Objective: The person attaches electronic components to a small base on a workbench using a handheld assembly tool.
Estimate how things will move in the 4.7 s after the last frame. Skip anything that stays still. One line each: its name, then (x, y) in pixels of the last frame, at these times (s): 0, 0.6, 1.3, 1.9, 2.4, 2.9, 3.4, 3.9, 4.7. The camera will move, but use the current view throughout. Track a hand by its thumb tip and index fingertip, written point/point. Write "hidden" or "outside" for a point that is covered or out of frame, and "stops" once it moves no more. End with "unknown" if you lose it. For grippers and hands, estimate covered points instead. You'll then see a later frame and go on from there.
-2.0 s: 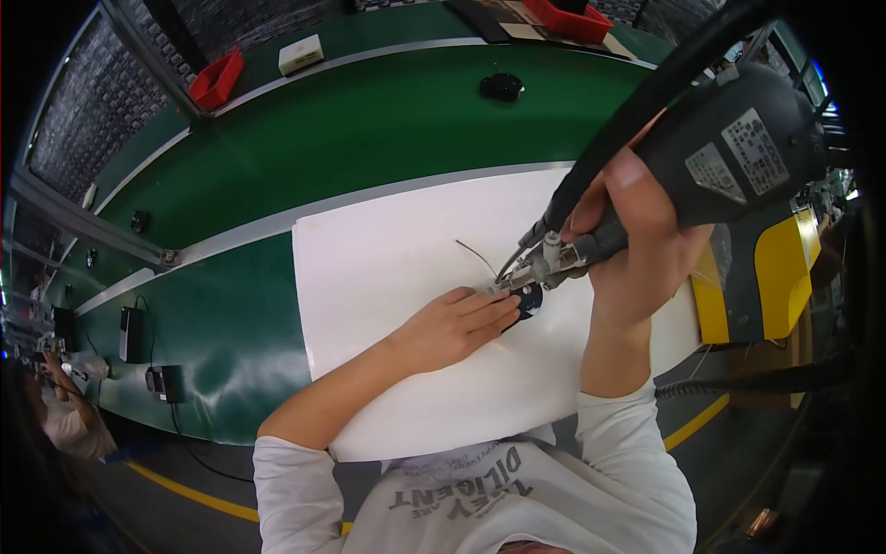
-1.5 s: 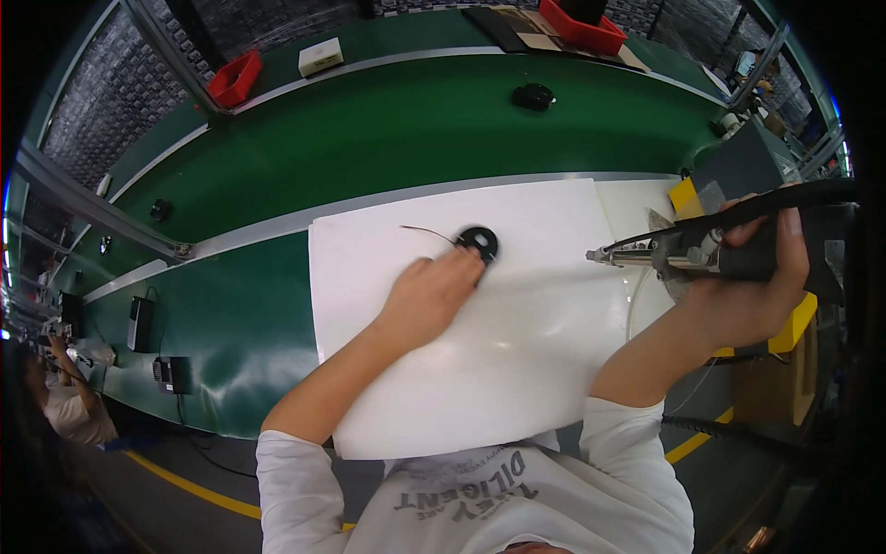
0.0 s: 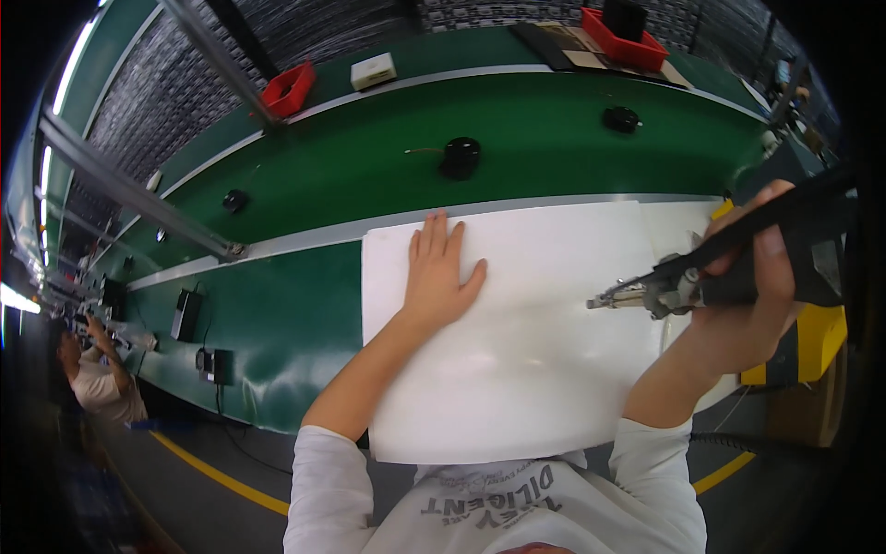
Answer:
handheld electric screwdriver: (761, 270) (751, 275) (764, 270) (754, 275) (751, 261) (746, 258) (751, 264) (760, 265) (740, 242)
round black base with wire: (235, 201) (235, 201) (235, 201) (235, 201) (235, 201) (292, 170) (347, 163) (483, 309) (552, 300)
left hand: (479, 263)/(461, 225) (481, 264)/(465, 226) (482, 265)/(468, 229) (480, 265)/(465, 230) (370, 190)/(361, 168) (297, 185)/(289, 183) (319, 166)/(317, 168) (432, 320)/(434, 314) (553, 339)/(563, 317)
right hand: (761, 231)/(758, 181) (760, 233)/(754, 192) (756, 234)/(754, 182) (758, 235)/(752, 190) (763, 224)/(757, 180) (763, 222)/(758, 182) (755, 234)/(755, 189) (767, 229)/(744, 164) (721, 221)/(716, 168)

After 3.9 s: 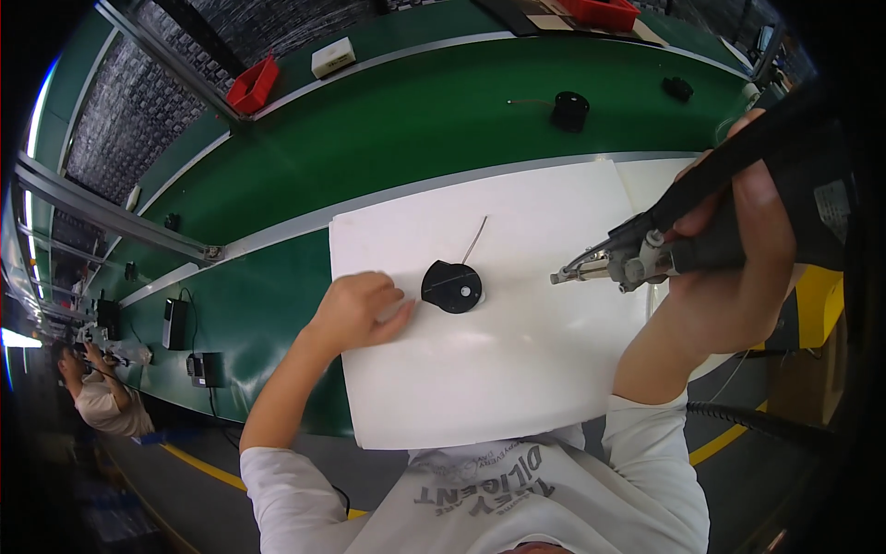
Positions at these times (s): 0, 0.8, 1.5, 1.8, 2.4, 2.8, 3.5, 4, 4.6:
handheld electric screwdriver: (748, 224) (717, 196) (686, 175) (674, 171) (746, 237) (687, 177) (667, 179) (731, 232) (704, 210)
round black base with wire: (451, 287) (525, 271) (522, 272) (520, 272) (543, 291) (546, 293) (546, 293) (461, 172) (479, 88)
left hand: (400, 303)/(402, 297) (528, 313)/(536, 289) (528, 314)/(532, 291) (527, 314)/(531, 291) (524, 326)/(544, 309) (521, 325)/(544, 308) (521, 325)/(544, 309) (496, 264)/(467, 210) (264, 187)/(259, 191)
right hand: (753, 180)/(717, 103) (691, 171)/(676, 104) (659, 165)/(631, 104) (637, 163)/(614, 113) (765, 193)/(749, 131) (658, 162)/(650, 109) (616, 155)/(618, 93) (803, 230)/(784, 157) (758, 179)/(731, 120)

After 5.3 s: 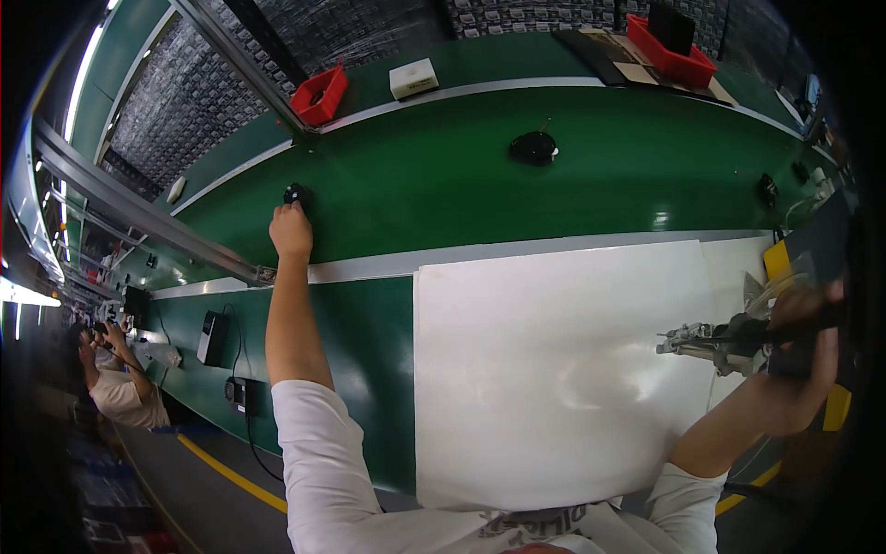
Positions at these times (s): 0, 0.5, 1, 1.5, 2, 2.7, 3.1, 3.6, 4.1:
handheld electric screwdriver: (782, 339) (797, 350) (811, 348) (832, 363) (828, 371) (812, 366) (802, 343) (828, 383) (809, 359)
round black base with wire: (295, 197) (312, 197) (426, 173) (630, 421) (635, 376) (631, 370) (631, 369) (654, 402) (653, 398)
left hand: (299, 211)/(298, 210) (323, 205)/(315, 202) (352, 182)/(354, 185) (522, 383)/(517, 360) (606, 393)/(616, 371) (610, 391)/(613, 373) (609, 390)/(614, 371) (609, 406)/(624, 394) (607, 404)/(625, 391)
right hand: (800, 336)/(830, 315) (828, 342)/(831, 277) (827, 336)/(834, 278) (829, 345)/(833, 299) (816, 357)/(828, 297) (803, 342)/(801, 280) (768, 331)/(782, 282) (838, 353)/(843, 295) (801, 328)/(803, 275)

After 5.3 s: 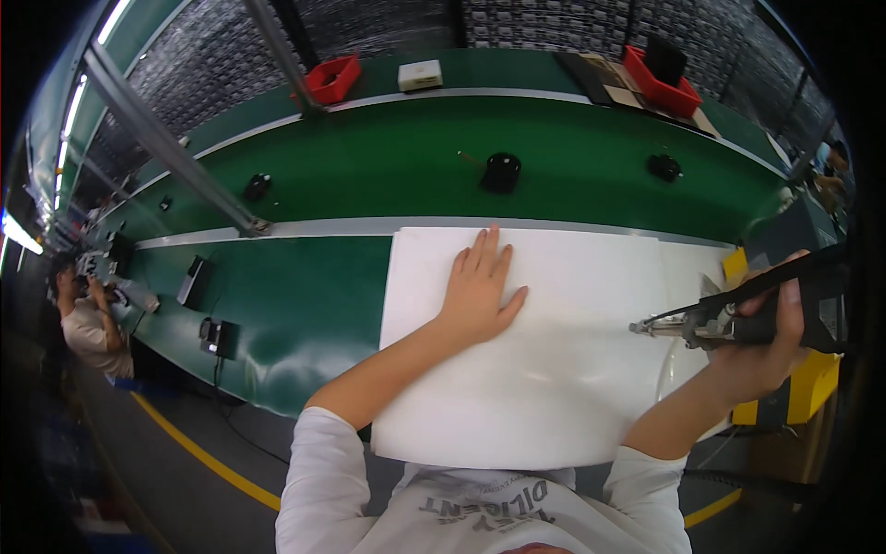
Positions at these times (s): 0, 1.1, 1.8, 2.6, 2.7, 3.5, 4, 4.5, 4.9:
handheld electric screwdriver: (775, 313) (753, 303) (778, 304) (744, 290) (743, 290) (768, 307) (748, 289) (739, 272) (782, 319)
round black base with wire: (257, 186) (318, 172) (589, 302) (590, 315) (590, 315) (601, 333) (601, 332) (604, 328) (561, 263)
left hand: (519, 287)/(508, 247) (301, 171)/(291, 177) (487, 329)/(507, 294) (561, 361)/(575, 345) (561, 362)/(575, 345) (563, 375)/(585, 357) (565, 374)/(588, 357) (565, 373)/(588, 356) (553, 330)/(548, 277)
right hand: (787, 284)/(790, 246) (773, 293)/(766, 241) (765, 281)/(777, 247) (739, 251)/(729, 208) (737, 252)/(729, 209) (764, 274)/(766, 233) (730, 252)/(725, 215) (709, 248)/(714, 210) (800, 304)/(802, 253)

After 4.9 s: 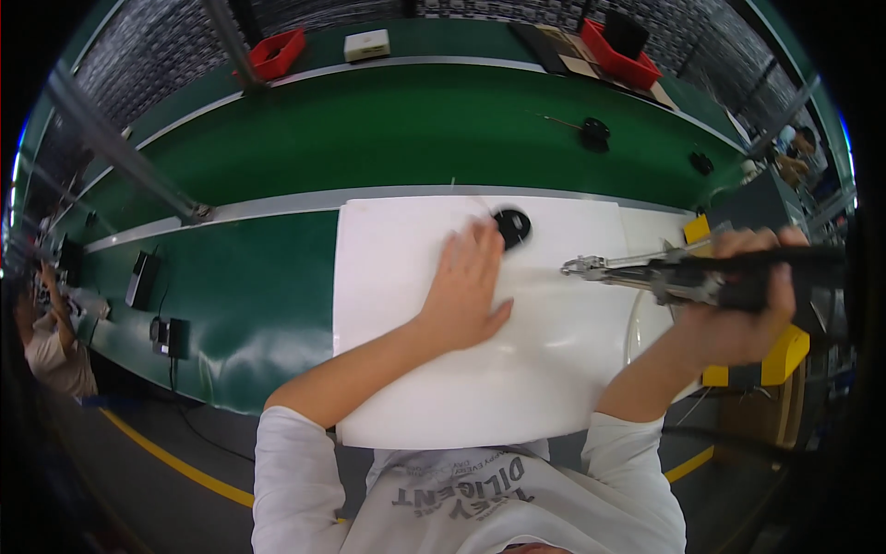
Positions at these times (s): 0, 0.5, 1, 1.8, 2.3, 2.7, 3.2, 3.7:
handheld electric screwdriver: (755, 281) (743, 255) (739, 259) (755, 259) (753, 253) (748, 255) (740, 267) (734, 259)
round black base with wire: (509, 229) (541, 124) stops
left hand: (504, 300)/(495, 245) (489, 287)/(480, 240) stops
right hand: (774, 266)/(773, 215) (750, 221)/(757, 192) (743, 225)/(744, 184) (740, 231)/(745, 206) (739, 226)/(747, 200) (736, 227)/(740, 183) (728, 237)/(734, 196) (740, 232)/(735, 191)

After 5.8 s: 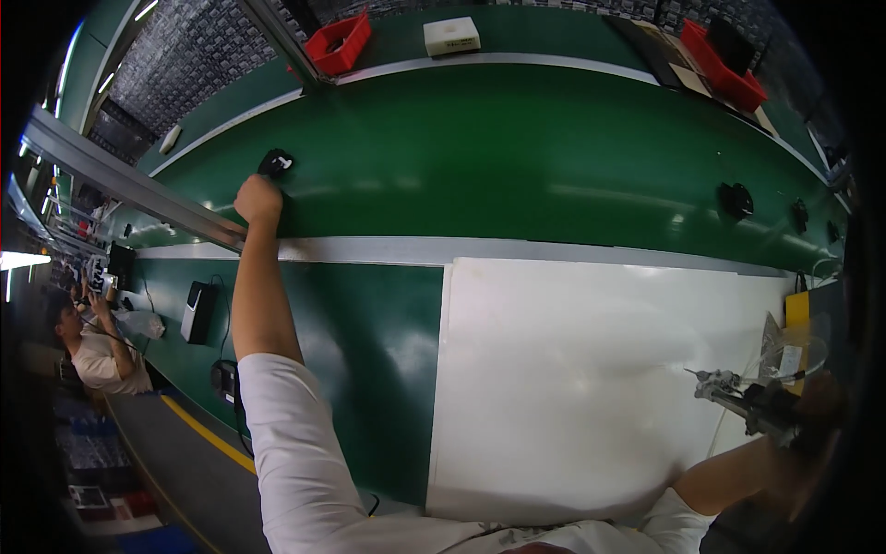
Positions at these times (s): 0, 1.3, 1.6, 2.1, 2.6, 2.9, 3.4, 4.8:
round black base with wire: (275, 163) (749, 513) (735, 502) (734, 500) (742, 520) (743, 512) (738, 513) (735, 274)
left hand: (268, 181)/(265, 186) (639, 425)/(657, 406) (638, 425)/(657, 406) (638, 422)/(657, 406) (638, 434)/(661, 422) (636, 438)/(661, 428) (636, 443)/(662, 429) (621, 378)/(627, 331)

